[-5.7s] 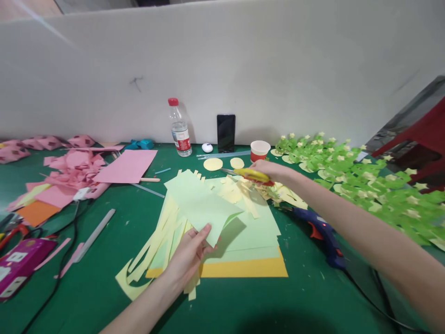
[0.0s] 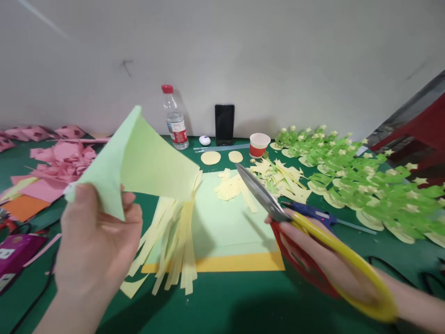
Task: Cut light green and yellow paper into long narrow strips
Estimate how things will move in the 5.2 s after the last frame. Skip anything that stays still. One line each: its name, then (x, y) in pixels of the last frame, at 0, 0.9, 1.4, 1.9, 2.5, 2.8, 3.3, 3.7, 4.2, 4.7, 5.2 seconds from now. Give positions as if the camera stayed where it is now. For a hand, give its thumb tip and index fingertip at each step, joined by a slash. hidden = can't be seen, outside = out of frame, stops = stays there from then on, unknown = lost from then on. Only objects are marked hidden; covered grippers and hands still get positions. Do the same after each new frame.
light green paper sheet: (136, 162) (238, 124) (277, 148) (221, 169) (221, 181) (205, 151) (187, 168) (192, 215) (196, 206) (184, 182) (135, 164)
light green paper half-sheet: hidden hidden hidden (278, 181) (299, 188) (291, 174) (254, 169) (236, 211) (241, 201) (253, 174) (264, 161)
scissors with red and yellow handles: (302, 237) (266, 199) stops
left hand: (92, 170)/(87, 185) (246, 138)/(247, 151) (259, 166)/(223, 120) (210, 142)/(188, 183) (201, 145)/(195, 181) (183, 134)/(183, 168) (187, 139)/(192, 154) unknown
right hand: (261, 216)/(262, 225) (249, 145)/(247, 160) (300, 97)/(313, 131) (313, 116)/(318, 133) (335, 111)/(339, 122) (336, 108)/(313, 127) (267, 145)/(264, 139) (240, 172)/(239, 173) (245, 167)/(246, 164) (271, 151)/(272, 150) (279, 144)/(279, 142)

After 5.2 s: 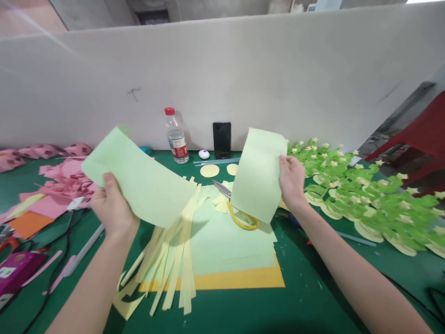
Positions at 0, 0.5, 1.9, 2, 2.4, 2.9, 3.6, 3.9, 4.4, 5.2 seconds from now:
light green paper sheet: (139, 181) (191, 215) (275, 202) (275, 201) (275, 202) (274, 203) (277, 203) (277, 204) (296, 167) (278, 208)
light green paper half-sheet: (259, 174) (234, 217) (233, 212) stops
bunch of pale yellow paper strips: (172, 249) (172, 249) (172, 242) (172, 242) (170, 244) (169, 244) (170, 243) (170, 242) (183, 210) (183, 210)
left hand: (107, 175)/(121, 172) (195, 183)/(193, 196) (205, 192)/(207, 188) (205, 192)/(207, 189) (201, 186)/(203, 183) (199, 182)/(201, 178) (203, 180)/(204, 178) (202, 173)/(202, 170) (296, 203)/(256, 140) (291, 250)/(278, 190)
right hand: (273, 158)/(274, 156) (234, 179)/(234, 178) (287, 173)/(294, 182) (287, 173)/(294, 182) (288, 172)/(298, 183) (287, 171)/(290, 183) (287, 173)/(292, 182) (287, 175)/(296, 184) (298, 173)/(290, 179) (328, 196)/(294, 182)

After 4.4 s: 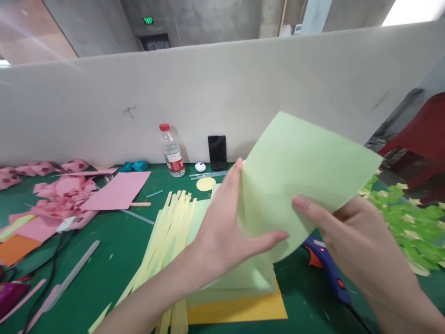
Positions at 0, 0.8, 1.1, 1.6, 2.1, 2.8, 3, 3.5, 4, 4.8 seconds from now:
light green paper sheet: (285, 190) (268, 239) (260, 262) (245, 265) (235, 268) (235, 271) (235, 271) (232, 270) (249, 266) (233, 333)
left hand: (288, 230)/(245, 161) (284, 288)/(270, 214) (290, 281)/(287, 248) (262, 257)/(262, 257) (250, 238)/(243, 258) (256, 245)/(247, 252) (257, 243)/(244, 254) (256, 242)/(246, 250) (244, 226)/(242, 239) (274, 312)/(226, 301)
right hand: (287, 199)/(281, 202) (314, 237)/(282, 211) (263, 243)/(268, 255) (256, 258)/(279, 275) (249, 245)/(259, 259) (255, 248)/(258, 267) (257, 253)/(257, 268) (252, 248)/(255, 256) (266, 217)/(279, 227) (257, 290)/(266, 313)

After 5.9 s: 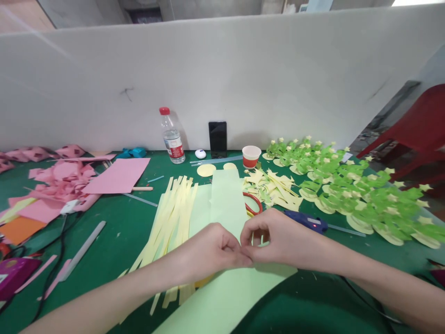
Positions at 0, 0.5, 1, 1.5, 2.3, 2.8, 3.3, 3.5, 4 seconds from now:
light green paper sheet: (226, 297) (227, 293) (228, 287) (228, 280) (244, 283) (273, 267) (264, 259) (260, 256) (263, 257)
left hand: (255, 265)/(226, 271) (257, 271)/(220, 268) (264, 265)/(232, 266) (245, 261)/(218, 269) (249, 264)/(223, 276) (217, 257)/(192, 265) (189, 213)/(200, 215) (243, 252)/(262, 245) (254, 250)/(259, 259)
right hand: (247, 253)/(245, 261) (276, 248)/(280, 251) (261, 245)/(275, 259) (279, 234)/(302, 243) (262, 255)/(289, 263) (280, 246)/(307, 240) unknown

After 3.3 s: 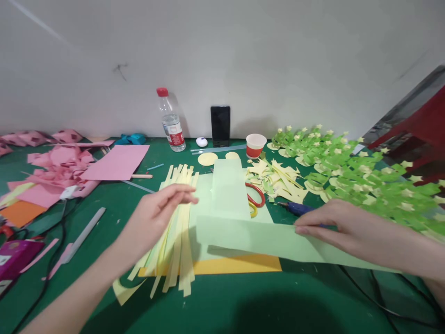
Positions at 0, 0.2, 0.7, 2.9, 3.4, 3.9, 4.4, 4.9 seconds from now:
light green paper sheet: (267, 253) (263, 249) (266, 250) (290, 237) (298, 240) (329, 259) (251, 238) (224, 227)
left hand: (188, 202)/(200, 205) (245, 246)/(266, 238) (257, 244)/(262, 252) (188, 202)/(191, 200) (237, 234)/(242, 241) (234, 245)/(241, 260) (220, 239)/(216, 248) (198, 228)/(194, 235)

